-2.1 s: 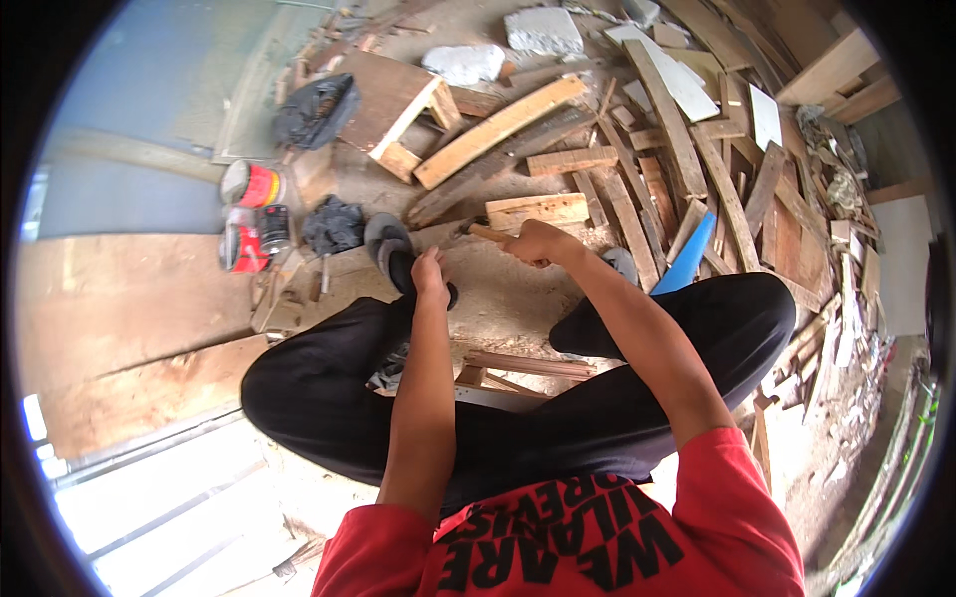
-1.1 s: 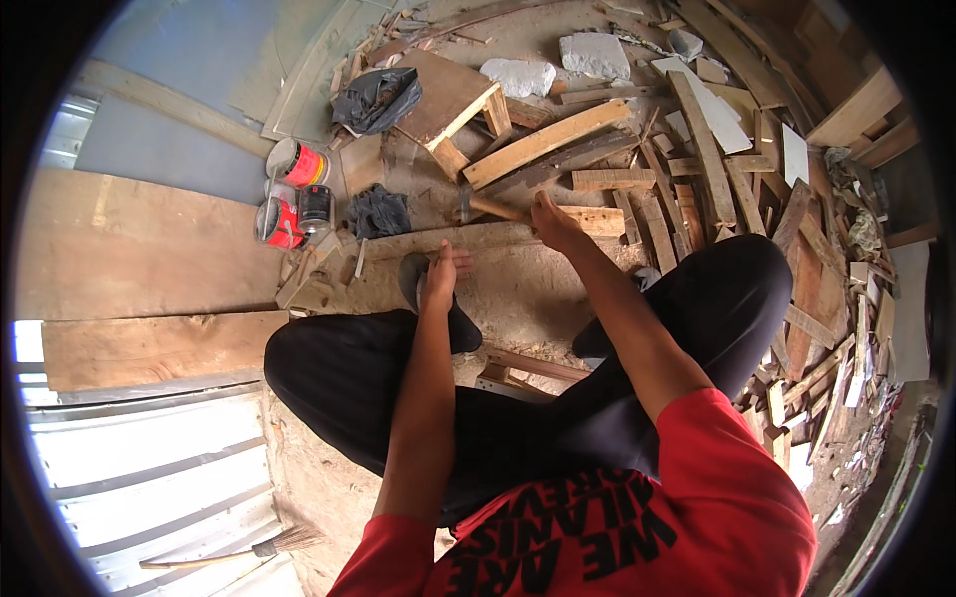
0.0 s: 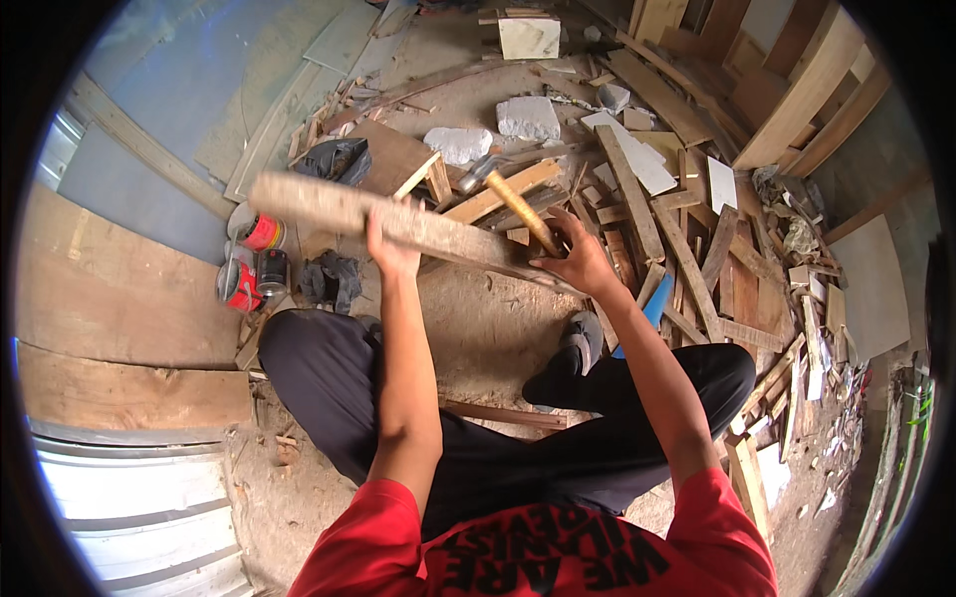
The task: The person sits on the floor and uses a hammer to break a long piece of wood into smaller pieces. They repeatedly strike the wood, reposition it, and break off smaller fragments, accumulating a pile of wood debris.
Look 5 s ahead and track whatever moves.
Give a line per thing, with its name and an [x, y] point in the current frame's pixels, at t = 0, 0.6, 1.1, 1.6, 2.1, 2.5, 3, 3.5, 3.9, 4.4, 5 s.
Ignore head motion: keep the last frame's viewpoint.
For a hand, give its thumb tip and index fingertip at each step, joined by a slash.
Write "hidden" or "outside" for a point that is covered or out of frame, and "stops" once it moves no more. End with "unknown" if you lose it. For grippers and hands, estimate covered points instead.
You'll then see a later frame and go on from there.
claw hammer with wooden handle: [515, 203] [508, 249] [518, 207] [525, 223] [563, 227] [514, 259] [515, 253] [534, 259] [652, 203] [581, 190] [593, 197]
long weathered wooden beam: [418, 228] [418, 163] [426, 150] [437, 135] [455, 129] [464, 121] [458, 125] [477, 138] [477, 153] [474, 147] [455, 164]
left hand: [370, 214]/[389, 196] [460, 158]/[423, 151] [463, 131]/[436, 136] [473, 128]/[443, 131] [484, 127]/[456, 130] [488, 117]/[460, 120] [483, 122]/[459, 125] [503, 122]/[478, 127] [509, 142]/[480, 140] [505, 149]/[475, 145] [489, 155]/[463, 148]
right hand: [538, 263]/[550, 218] [531, 287]/[539, 265] [526, 255]/[539, 236] [520, 273]/[534, 271] [551, 261]/[555, 273] [523, 293]/[530, 307] [524, 282]/[531, 300] [537, 278]/[543, 295] [602, 240]/[567, 242] [563, 246]/[540, 267] [568, 249]/[544, 271]

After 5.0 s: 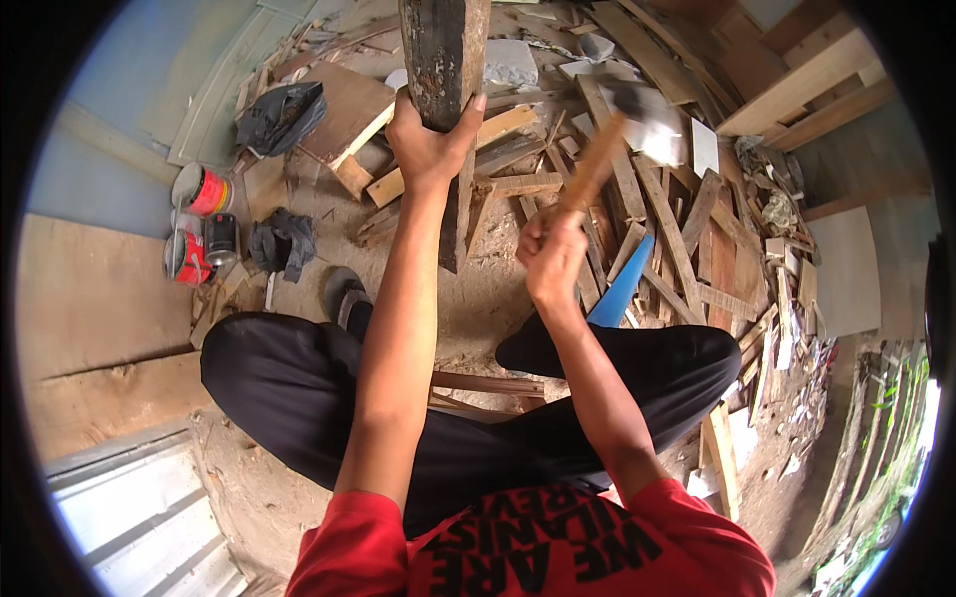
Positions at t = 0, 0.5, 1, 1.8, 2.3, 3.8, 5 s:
claw hammer with wooden handle: [600, 157] [546, 169] [490, 231] [533, 232] [523, 232] [477, 248] [614, 208]
long weathered wooden beam: [445, 107] [428, 107] [456, 102] [429, 109] [440, 106] [379, 145] [366, 209]
left hand: [483, 99]/[448, 89] [461, 101]/[433, 86] [486, 114]/[456, 85] [453, 102]/[438, 81] [464, 105]/[447, 84] [372, 121]/[375, 102] [195, 246]/[224, 207]
right hand: [568, 213]/[536, 235] [539, 224]/[514, 254] [501, 256]/[509, 274] [507, 274]/[507, 270] [509, 275]/[507, 275] [499, 282]/[518, 295] [579, 222]/[561, 248]

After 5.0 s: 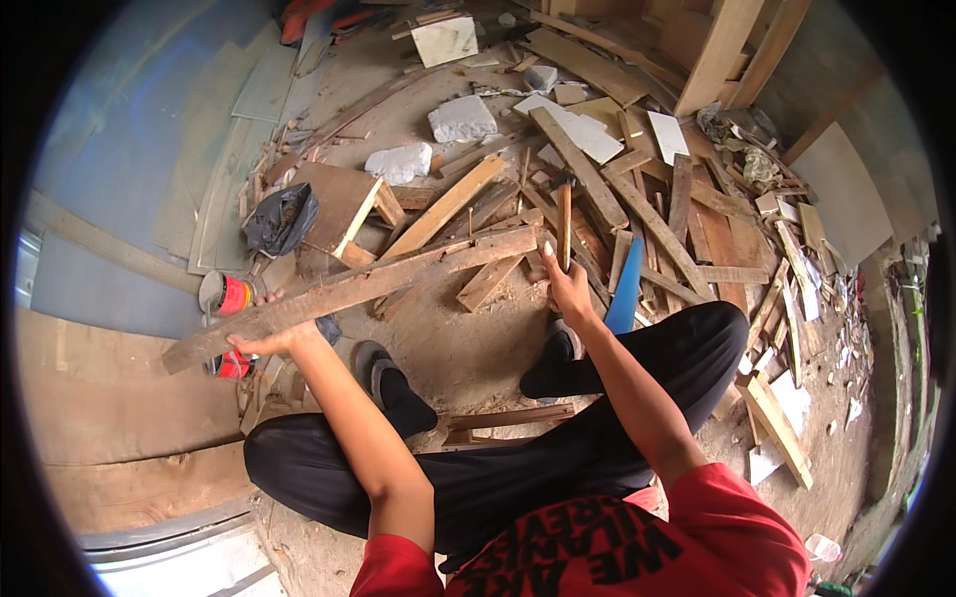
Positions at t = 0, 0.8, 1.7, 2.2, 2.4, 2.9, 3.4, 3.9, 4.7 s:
claw hammer with wooden handle: [565, 224] [623, 208] [523, 275] [527, 296] [527, 296] [527, 296] [527, 296] [527, 296] [510, 274]
long weathered wooden beam: [366, 287] [414, 302] [337, 322] [326, 358] [324, 360] [349, 328] [386, 319] [368, 305] [315, 276]
short tan wood block: [490, 279] [490, 279] [490, 279] [490, 279] [459, 263] [579, 189] [673, 204] stops
left hand: [229, 340]/[247, 306] [277, 360]/[286, 314] [238, 412]/[240, 375] [238, 447]/[241, 412] [239, 447]/[242, 412] [241, 403]/[251, 363] [261, 343]/[286, 312] [259, 323]/[274, 290] [307, 274]/[306, 249]
right hand: [549, 246]/[544, 275] [569, 245]/[572, 248] [525, 317]/[538, 295] [494, 283]/[484, 268] [480, 272]/[478, 248] [570, 208]/[599, 186] [673, 228]/[678, 216] [599, 241]/[601, 241] [505, 295]/[518, 307]

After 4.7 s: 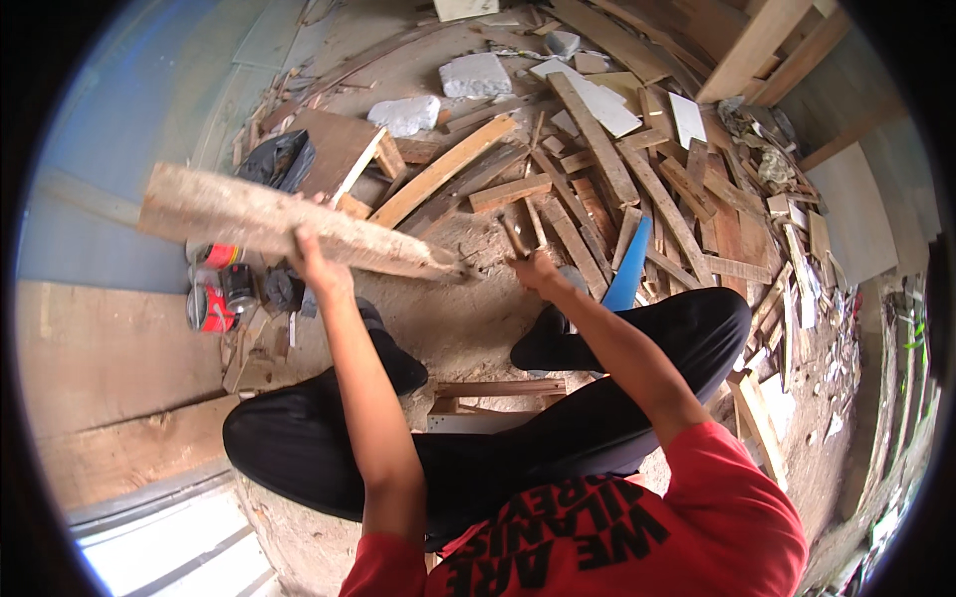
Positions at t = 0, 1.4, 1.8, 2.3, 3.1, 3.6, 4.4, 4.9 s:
claw hammer with wooden handle: [514, 239] [485, 230] [502, 253] [492, 258] [506, 256] [487, 251] [498, 288] [518, 257]
long weathered wooden beam: [306, 228] [305, 262] [312, 206] [321, 176] [320, 179] [318, 192] [316, 195] [328, 177]
left hand: [298, 226]/[299, 199] [279, 245]/[286, 236] [317, 185]/[305, 182] [335, 153]/[312, 159] [335, 157]/[317, 162] [328, 170]/[319, 168] [318, 188]/[321, 165] [317, 158]/[325, 147]
right hand: [506, 259]/[518, 274] [500, 260]/[515, 275] [518, 297]/[532, 303] [518, 292]/[530, 289] [530, 297]/[542, 289] [516, 292]/[527, 287] [525, 309]/[545, 310] [520, 287]/[531, 285]

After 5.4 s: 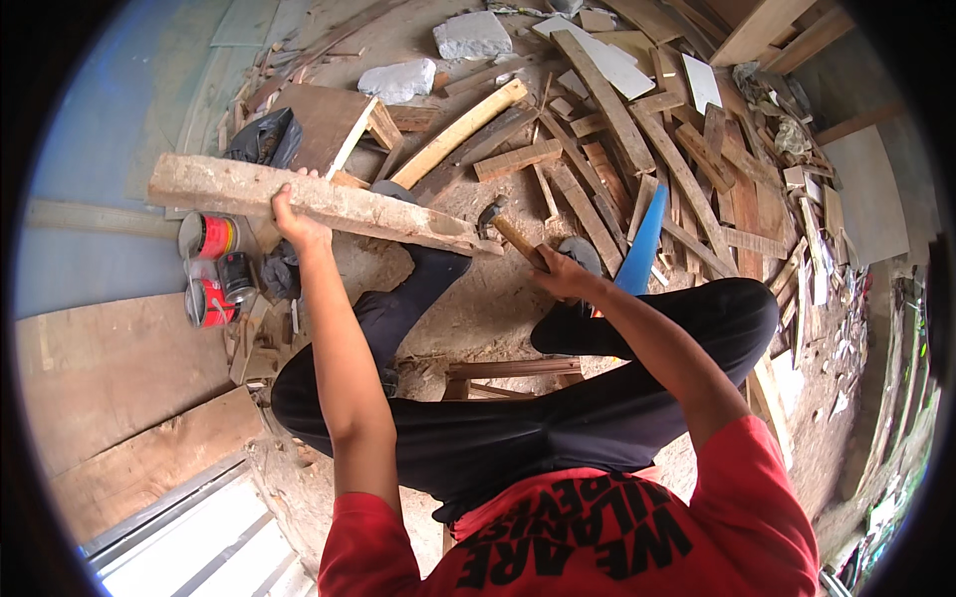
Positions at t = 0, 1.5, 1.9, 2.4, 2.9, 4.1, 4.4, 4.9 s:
claw hammer with wooden handle: [512, 236] [575, 281] [537, 267] [520, 243] [528, 257] [531, 274] [524, 280] [529, 266]
long weathered wooden beam: [321, 203] [372, 244] [360, 200] [381, 154] [402, 172] [405, 180] [400, 179] [385, 193]
left hand: [285, 186]/[292, 170] [248, 210]/[271, 192] [263, 162]/[285, 167] [324, 102]/[297, 122] [368, 124]/[353, 103] [356, 114]/[335, 110] [413, 190]/[395, 195] [435, 202]/[431, 205]
right hand: [532, 273]/[538, 257] [623, 332]/[641, 323] [569, 314]/[581, 300] [537, 282]/[550, 276] [535, 292]/[546, 292] [508, 265]/[522, 276] [497, 270]/[517, 281] [517, 241]/[519, 262]

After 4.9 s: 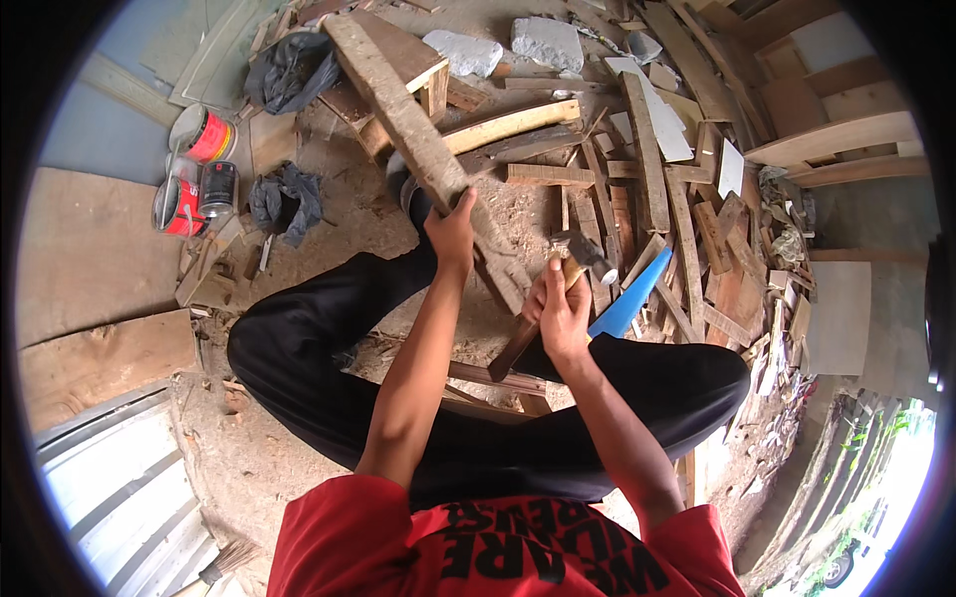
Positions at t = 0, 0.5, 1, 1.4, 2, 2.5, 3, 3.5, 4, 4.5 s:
claw hammer with wooden handle: [556, 287] [534, 220] [602, 132] [633, 116] [565, 69] [539, 68] [607, 159] [596, 216] [593, 199] [696, 237]
long weathered wooden beam: [430, 160] [340, 126] [464, 186] [502, 167] [499, 163] [488, 162] [483, 166] [470, 180] [476, 173] [466, 166]
short flat brown board: [550, 175] [550, 175] [550, 175] [550, 175] [550, 175] [550, 175] [550, 175] [550, 175] [559, 171] [689, 178]
left hand: [471, 188]/[461, 188] [446, 177]/[431, 162] [402, 165]/[445, 155] [443, 155]/[469, 147] [479, 185]/[483, 188] [463, 219]/[433, 193] [470, 215]/[438, 193] [469, 233]/[434, 216] [466, 233]/[434, 215] [461, 231]/[428, 213]
right hand: [553, 260]/[546, 280] [515, 224]/[514, 234] [597, 157]/[615, 145] [619, 145]/[651, 128] [574, 97]/[580, 93] [538, 83]/[534, 80] [602, 167]/[611, 166] [584, 220]/[595, 212] [576, 197]/[576, 184] [694, 214]/[693, 219]

